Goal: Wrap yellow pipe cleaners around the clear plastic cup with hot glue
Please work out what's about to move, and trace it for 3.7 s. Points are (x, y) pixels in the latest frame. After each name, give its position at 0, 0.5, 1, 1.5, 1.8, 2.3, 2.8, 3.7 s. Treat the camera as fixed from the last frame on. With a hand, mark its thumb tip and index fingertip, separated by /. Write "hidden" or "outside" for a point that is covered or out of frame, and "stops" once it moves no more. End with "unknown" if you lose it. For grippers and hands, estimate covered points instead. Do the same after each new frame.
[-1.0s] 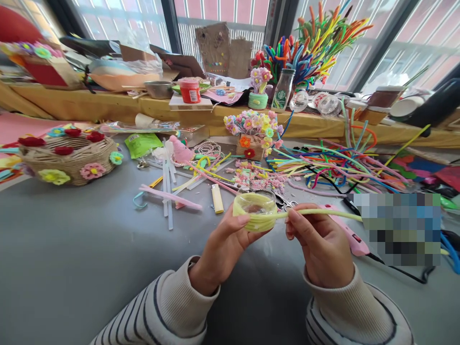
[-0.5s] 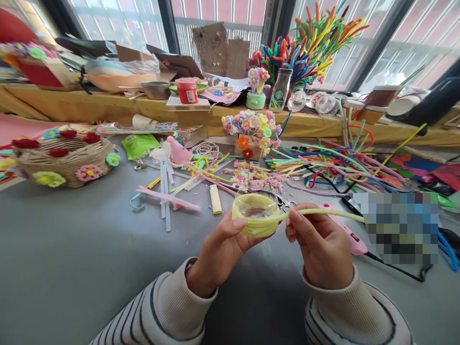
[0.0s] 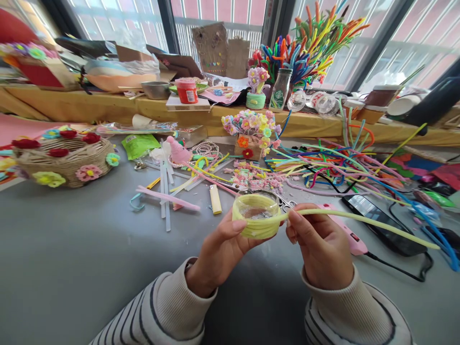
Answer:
clear plastic cup wrapped in yellow: (257, 216) (257, 217) (257, 216) (257, 214) (256, 213) (240, 205) (227, 219) (250, 236)
long yellow pipe cleaner: (359, 218) (351, 215) (355, 217) (357, 217) (354, 217) (380, 269) (325, 321) (317, 323)
left hand: (245, 221)/(264, 202) (244, 221)/(265, 201) (245, 223)/(264, 200) (245, 217)/(264, 199) (244, 216)/(260, 198) (221, 207)/(250, 186) (212, 216)/(243, 210) (240, 222)/(267, 233)
right hand: (291, 214)/(290, 215) (293, 215)/(292, 218) (294, 214)/(293, 215) (296, 216)/(293, 217) (297, 216)/(294, 217) (324, 304)/(304, 307) (320, 274)/(301, 259) (270, 232)/(270, 240)

